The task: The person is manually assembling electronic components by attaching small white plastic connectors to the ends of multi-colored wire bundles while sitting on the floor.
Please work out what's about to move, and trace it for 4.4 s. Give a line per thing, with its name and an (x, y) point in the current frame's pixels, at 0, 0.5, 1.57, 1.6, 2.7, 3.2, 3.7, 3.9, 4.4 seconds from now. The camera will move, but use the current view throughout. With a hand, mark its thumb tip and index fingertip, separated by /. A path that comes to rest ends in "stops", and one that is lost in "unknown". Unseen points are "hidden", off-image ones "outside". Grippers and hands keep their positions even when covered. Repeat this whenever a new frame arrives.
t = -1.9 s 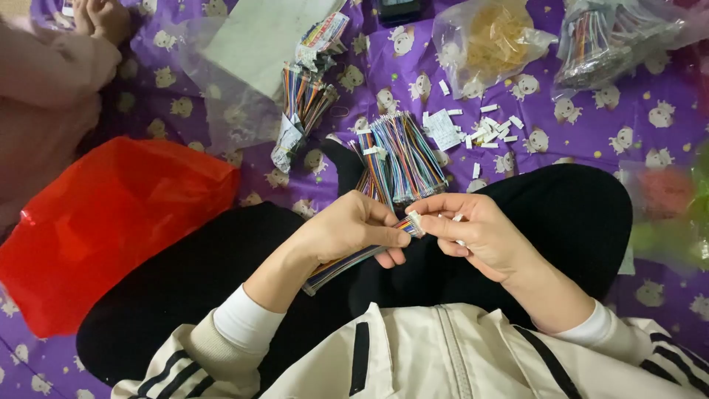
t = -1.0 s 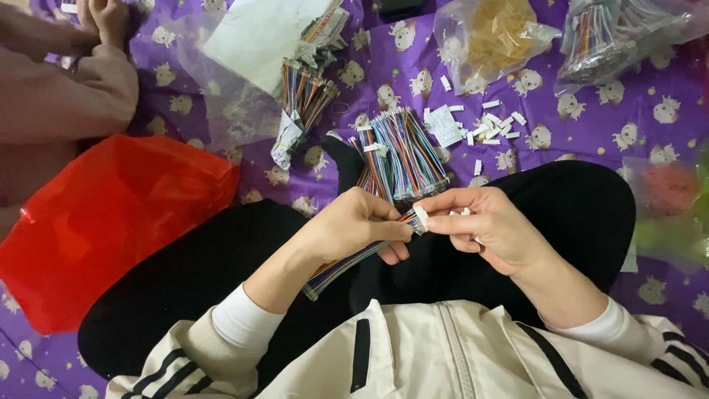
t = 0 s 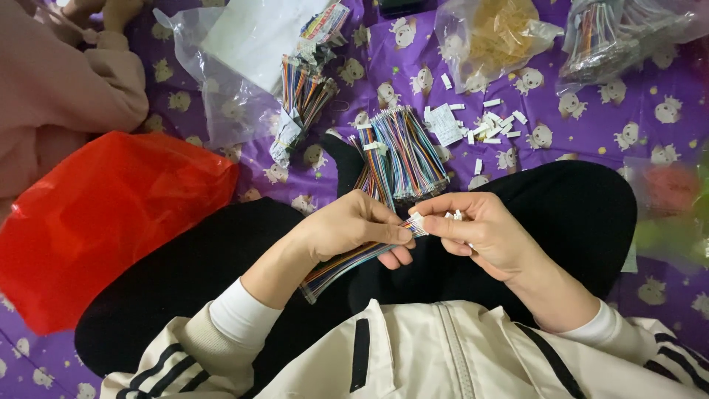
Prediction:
multi-colored wire bundle: (356, 257) (353, 256) (343, 255) (343, 254) (396, 225) (396, 230) (356, 252) (378, 222) (357, 232)
handful of white connectors: (455, 217) (451, 221) (447, 225) (447, 226) (441, 225) (442, 227) (442, 228) (443, 225) (446, 222)
left hand: (408, 238)/(411, 242) (405, 238)/(405, 244) (394, 237)/(402, 244) (394, 238)/(402, 245) (397, 233)/(400, 243) (390, 237)/(391, 253) (392, 239)/(398, 249) (392, 232)/(396, 241) (390, 226)/(382, 238)
right hand: (424, 226)/(418, 211) (423, 229)/(419, 215) (413, 233)/(410, 221) (413, 234)/(410, 221) (412, 232)/(406, 224) (410, 233)/(406, 226) (411, 241)/(410, 232) (412, 233)/(411, 226) (409, 222)/(407, 215)

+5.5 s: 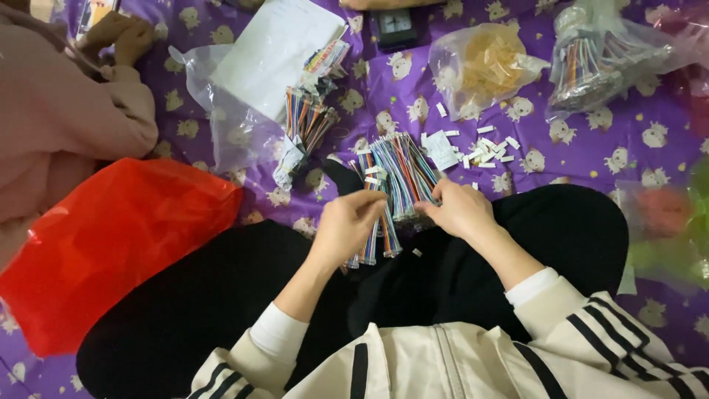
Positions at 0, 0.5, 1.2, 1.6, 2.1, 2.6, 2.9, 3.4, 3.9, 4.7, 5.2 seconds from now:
multi-colored wire bundle: hidden (414, 183) (409, 181) (385, 194) (381, 218) (404, 272) (395, 266) (395, 269) (404, 271) (396, 274) (398, 275)
handful of white connectors: hidden hidden hidden hidden hidden hidden (457, 214) (455, 213) (456, 228) (457, 251) (455, 221)
left hand: (380, 206)/(384, 198) (397, 223)/(401, 217) (414, 214)/(427, 213) (388, 178)/(398, 175) (359, 163)/(376, 156) (432, 234)/(434, 240) (421, 228)/(425, 234) (417, 228)/(424, 231) (422, 242)/(429, 248) (420, 242)/(429, 242) (423, 238)/(435, 243)
right hand: (423, 208)/(434, 201) (415, 209)/(427, 210) (409, 233)/(416, 251) (404, 246)/(423, 268) (401, 276)/(389, 279) (419, 200)/(410, 211) (422, 211)/(413, 206) (421, 214)/(416, 211) (416, 206)/(405, 211) (424, 203)/(405, 210) (410, 210)/(406, 215)

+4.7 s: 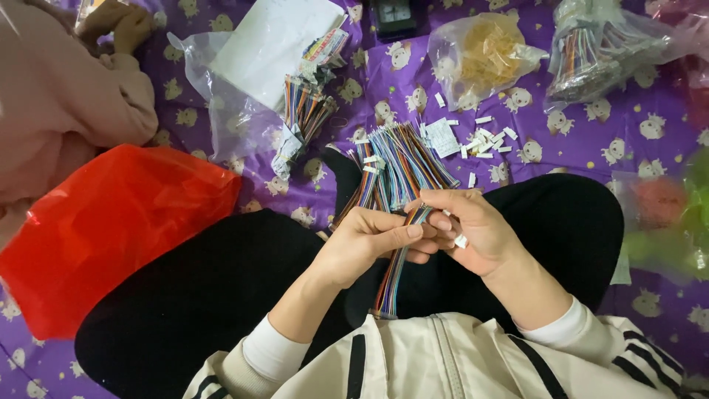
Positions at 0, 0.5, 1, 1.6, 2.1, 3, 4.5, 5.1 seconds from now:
multi-colored wire bundle: (397, 260) (399, 261) (394, 259) (376, 258) (364, 256) (368, 266) (355, 268) (352, 276)
small white connector: hidden hidden hidden hidden (428, 208) (421, 221) (417, 236) (415, 241)
handful of white connectors: (459, 238) (457, 207) (457, 239) (455, 237) (454, 236) (459, 248) (460, 232) (456, 235)
left hand: (421, 228)/(431, 229) (425, 225)/(436, 230) (424, 220)/(433, 234) (417, 208)/(426, 214) (404, 214)/(409, 223) (415, 233)/(418, 238) (400, 244)/(404, 256) (398, 251)/(405, 261)
right hand: (426, 190)/(406, 197) (412, 196)/(407, 201) (417, 194)/(402, 201) (434, 177)/(412, 213) (433, 207)/(407, 196) (429, 220)/(412, 212) (427, 240)/(419, 224) (421, 245)/(418, 231)

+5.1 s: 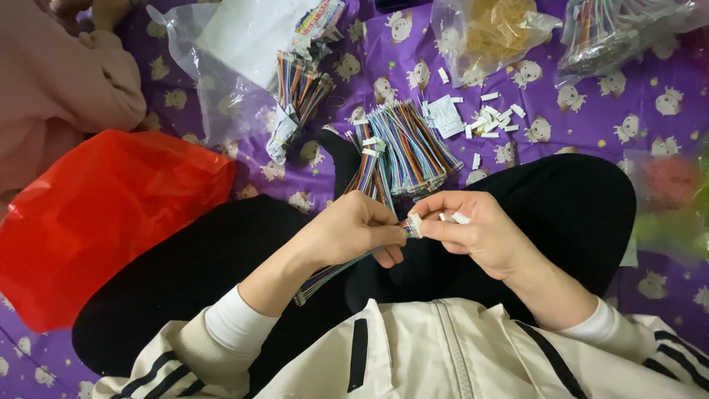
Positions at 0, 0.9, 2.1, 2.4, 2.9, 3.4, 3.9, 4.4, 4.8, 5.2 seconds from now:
multi-colored wire bundle: (350, 262) (395, 232) (358, 200) (361, 197) hidden hidden hidden hidden hidden hidden
multi-colored wire bundle: hidden hidden hidden hidden (416, 145) (435, 81) (455, 81) (470, 152) (449, 126) (434, 122)
small white connector: (414, 225) (409, 230) (365, 153) hidden hidden hidden hidden hidden hidden hidden
handful of white connectors: (456, 218) (439, 228) (443, 184) (447, 195) (457, 220) hidden hidden hidden hidden hidden
left hand: (397, 236)/(404, 246) (389, 236)/(395, 249) (359, 173)/(357, 159) (372, 168)/(364, 148) (416, 169)/(420, 175) (408, 81)/(404, 74) (450, 96)/(456, 86) (433, 131)/(438, 114) (466, 165)/(470, 174) (449, 172)/(465, 166)
right hand: (421, 230)/(417, 215) (410, 235)/(409, 225) (421, 183)/(427, 191) (411, 186)/(421, 181) (444, 167)/(410, 203) (438, 183)/(425, 191) (492, 155)/(473, 145) (515, 173)/(511, 188) (464, 185)/(461, 191) (439, 186)/(440, 207)

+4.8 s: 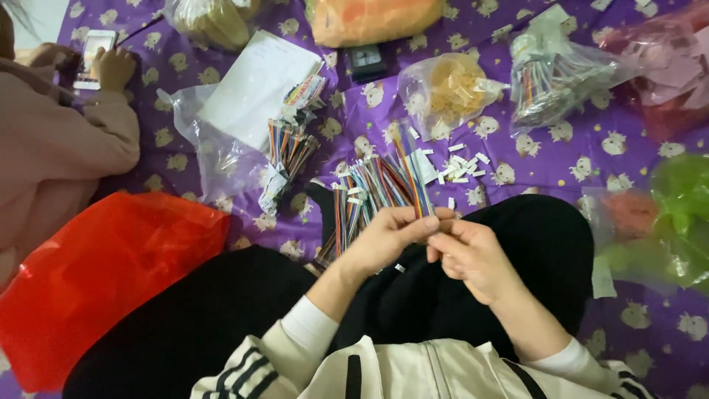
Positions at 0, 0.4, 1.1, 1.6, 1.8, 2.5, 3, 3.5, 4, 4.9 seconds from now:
multi-colored wire bundle: (414, 183) (398, 182) (375, 237) (371, 281) (368, 284) (349, 275) (351, 285) (348, 286) (345, 291) (337, 287)
small white connector: hidden hidden hidden hidden hidden (404, 238) (399, 244) (393, 250) (399, 259) (398, 259)
handful of white connectors: hidden hidden (435, 281) (430, 269) (427, 264) (420, 248) (425, 252) (425, 248) (428, 250) (432, 254)
left hand: (432, 217)/(436, 224) (415, 224)/(429, 218) (361, 188)/(380, 182) (410, 243)/(413, 256) (404, 242)/(407, 252) (374, 234)/(384, 237) (384, 257)/(391, 261) (380, 258)/(388, 264) (388, 272)/(390, 280) (383, 270)/(382, 280)
right hand: (433, 233)/(431, 239) (409, 237)/(412, 255) (403, 289)/(399, 298) (403, 213)/(417, 245) (398, 217)/(420, 248) (409, 231)/(393, 216) (396, 254)/(387, 235) (397, 259)/(393, 242) (403, 261)/(389, 252) (405, 261)/(391, 244)

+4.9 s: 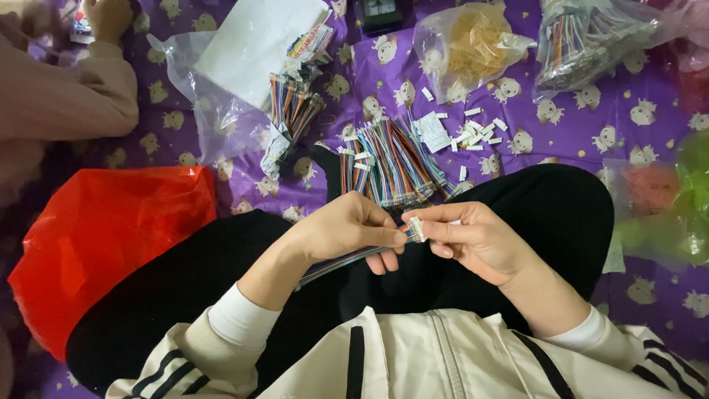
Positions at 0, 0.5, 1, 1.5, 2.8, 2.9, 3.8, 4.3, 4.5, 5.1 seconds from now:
multi-colored wire bundle: (352, 256) (350, 256) (348, 255) (347, 258) (393, 239) (392, 237) (380, 227) (354, 204) (361, 213) hidden
small white connector: (417, 228) (415, 229) (414, 229) (410, 232) (407, 236) (407, 234) (404, 224) (356, 161) (352, 165) hidden
handful of white connectors: (454, 224) (451, 223) (451, 224) (451, 224) (442, 235) (442, 234) (438, 227) (441, 228) stops
left hand: (402, 240)/(400, 250) (400, 243)/(398, 252) (398, 240)/(396, 250) (395, 246)/(394, 252) (384, 241)/(382, 259) (387, 239)/(383, 260) (395, 234)/(380, 242) (362, 181)/(348, 159) (366, 180)/(347, 155) (415, 190)/(409, 198)
right hand: (425, 230)/(409, 212) (421, 230)/(406, 214) (422, 227)/(406, 214) (417, 233)/(409, 222) (405, 238)/(402, 232) (405, 235)/(404, 230) (405, 223)/(398, 217) (417, 183)/(426, 189) (400, 193)/(418, 188) (436, 192)/(416, 219)

